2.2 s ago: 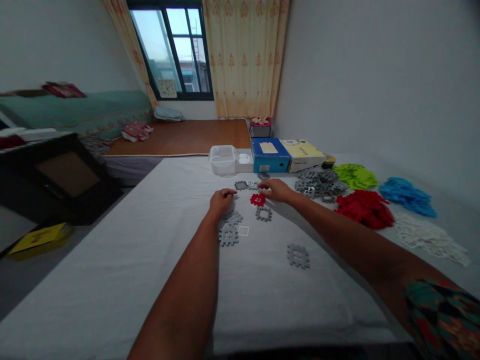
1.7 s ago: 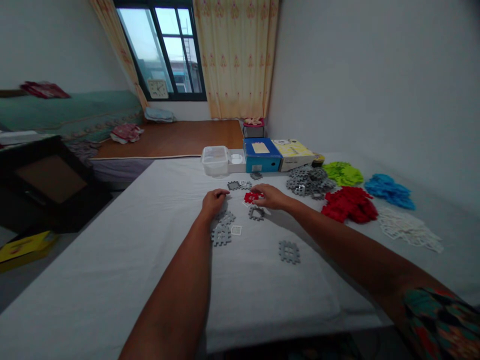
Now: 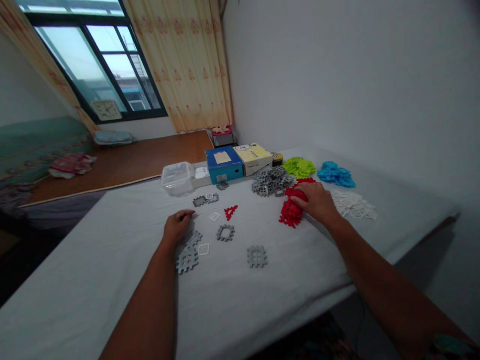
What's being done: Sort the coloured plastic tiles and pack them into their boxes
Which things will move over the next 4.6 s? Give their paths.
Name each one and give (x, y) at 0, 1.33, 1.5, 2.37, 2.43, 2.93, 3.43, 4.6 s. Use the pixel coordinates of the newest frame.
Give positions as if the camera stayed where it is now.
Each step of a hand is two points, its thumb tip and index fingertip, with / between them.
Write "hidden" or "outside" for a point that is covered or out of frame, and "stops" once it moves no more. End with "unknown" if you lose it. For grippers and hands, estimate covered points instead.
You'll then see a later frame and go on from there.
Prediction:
red triangular tile: (231, 212) (243, 213) (261, 198) hidden hidden hidden hidden hidden
grey open square tile: (226, 233) (226, 233) (226, 233) (225, 234) (225, 232) (245, 203) hidden hidden
grey square tile: (212, 198) (212, 198) (212, 198) (212, 198) (212, 198) (212, 198) (212, 198) (266, 177)
right hand: (293, 197)/(293, 191) (248, 215)/(239, 205) (268, 202)/(258, 192) (227, 245)/(221, 227) (227, 245)/(221, 229) (247, 209)/(240, 199) (234, 199)/(230, 192) (261, 177)/(265, 170)

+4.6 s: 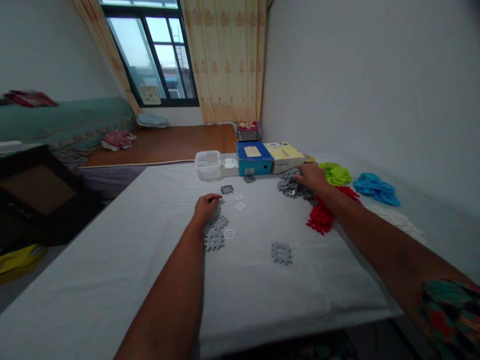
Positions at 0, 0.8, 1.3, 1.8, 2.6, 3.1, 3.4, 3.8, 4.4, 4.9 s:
dark grey square tile: (227, 189) (227, 189) (227, 189) (227, 189) (227, 189) (227, 189) (226, 190) (230, 195) (300, 171) hidden
grey lattice tile: (214, 239) (237, 232) (294, 176) hidden hidden hidden hidden hidden hidden hidden
small dark grey tile: (249, 179) (249, 179) (249, 179) (248, 178) (303, 163) hidden hidden hidden hidden hidden
right hand: (293, 175)/(297, 169) (237, 241)/(225, 228) (293, 176)/(294, 166) (246, 185)/(248, 180) (294, 171)/(295, 163) (266, 181)/(265, 177) (228, 199)/(227, 192) (231, 201)/(228, 194) (294, 172)/(296, 166) (223, 227)/(219, 220)

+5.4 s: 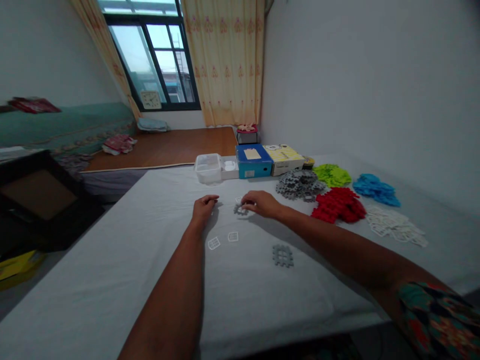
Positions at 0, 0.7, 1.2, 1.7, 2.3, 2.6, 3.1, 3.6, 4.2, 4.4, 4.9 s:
white square frame tile: (241, 208) (241, 208) (241, 208) (241, 208) (241, 208) (241, 208) (270, 237) (269, 238) (373, 223) hidden hidden
white square frame tile: (239, 199) (239, 199) (240, 206) (253, 220) (358, 216) hidden hidden hidden hidden hidden hidden
right hand: (240, 212)/(238, 208) (271, 188)/(267, 184) (242, 215)/(237, 208) (255, 223)/(252, 221) (360, 213)/(359, 212) (343, 213)/(337, 210) (276, 238)/(265, 238) (275, 241)/(268, 234) (375, 219)/(371, 218) (360, 217)/(354, 213) (284, 262)/(282, 248)

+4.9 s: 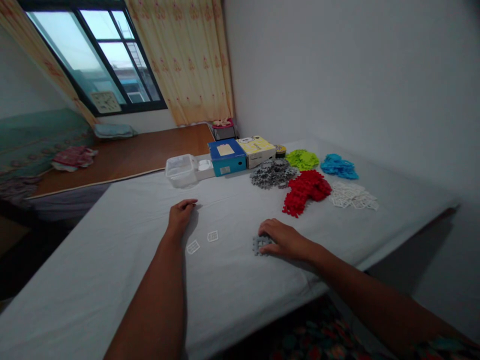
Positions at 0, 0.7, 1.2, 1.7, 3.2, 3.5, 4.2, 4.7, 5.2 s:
grey lattice tile: (263, 244) (272, 171) hidden hidden hidden hidden hidden hidden hidden
white square frame tile: (212, 236) (212, 236) (212, 236) (226, 240) hidden hidden hidden hidden hidden
white square frame tile: (193, 247) (193, 247) (193, 247) (193, 247) (193, 250) (241, 226) hidden hidden hidden
left hand: (195, 205)/(197, 202) (195, 205)/(197, 202) (194, 205)/(197, 202) (194, 205)/(197, 202) (193, 204)/(196, 200) (193, 205)/(195, 201) (196, 209)/(200, 205) (230, 207)/(236, 205) (231, 210)/(238, 206)
right hand: (263, 251)/(260, 238) (279, 175)/(276, 174) (222, 229)/(216, 224) (227, 246)/(229, 242) (195, 253)/(197, 249) (242, 225)/(243, 225) (316, 194)/(310, 195) (241, 240)/(239, 242) (248, 236)/(247, 241)

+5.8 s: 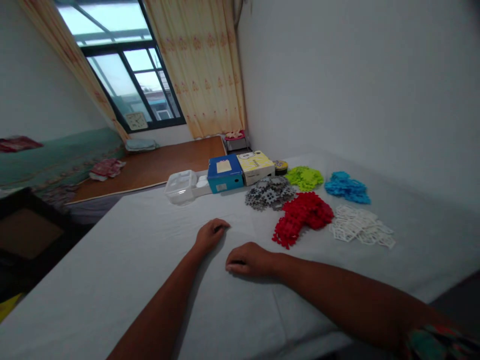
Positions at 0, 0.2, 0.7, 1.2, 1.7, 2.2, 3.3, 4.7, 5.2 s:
clear plastic box: (181, 189) (181, 189) (181, 189) (181, 189) (181, 189) (181, 187) (221, 266) (232, 253) (232, 253)
clear plastic lid: (180, 181) (180, 181) (180, 181) (180, 181) (180, 181) (180, 180) (220, 246) (170, 259) (170, 259)
left hand: (222, 229)/(229, 227) (221, 229)/(228, 227) (222, 230)/(229, 229) (222, 233)/(230, 229) (191, 209)/(194, 204) (177, 195)/(178, 192) (192, 238)/(204, 225) (150, 292)/(156, 275) unknown
right hand: (230, 272)/(227, 271) (230, 271)/(228, 270) (230, 272)/(228, 274) (232, 272)/(230, 276) (232, 273)/(231, 277) (230, 272)/(227, 274) (245, 236)/(239, 235) (302, 179)/(300, 173) (302, 193)/(294, 168)

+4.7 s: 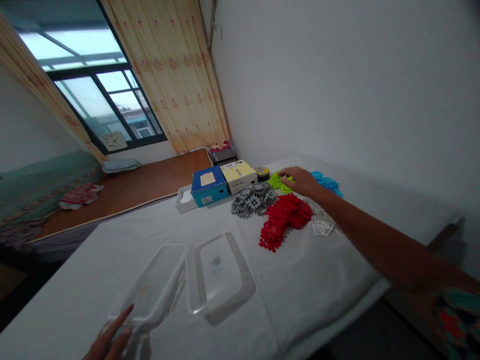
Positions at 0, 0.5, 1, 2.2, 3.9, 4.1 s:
bunch of lime green tiles: (281, 183) (279, 182) (279, 182) (233, 196) (219, 243) (219, 243)
right hand: (279, 183)/(278, 178) (284, 196)/(275, 173) (287, 190)/(275, 177) (231, 199)/(220, 188) (280, 188)/(275, 180) (280, 188)/(275, 180)

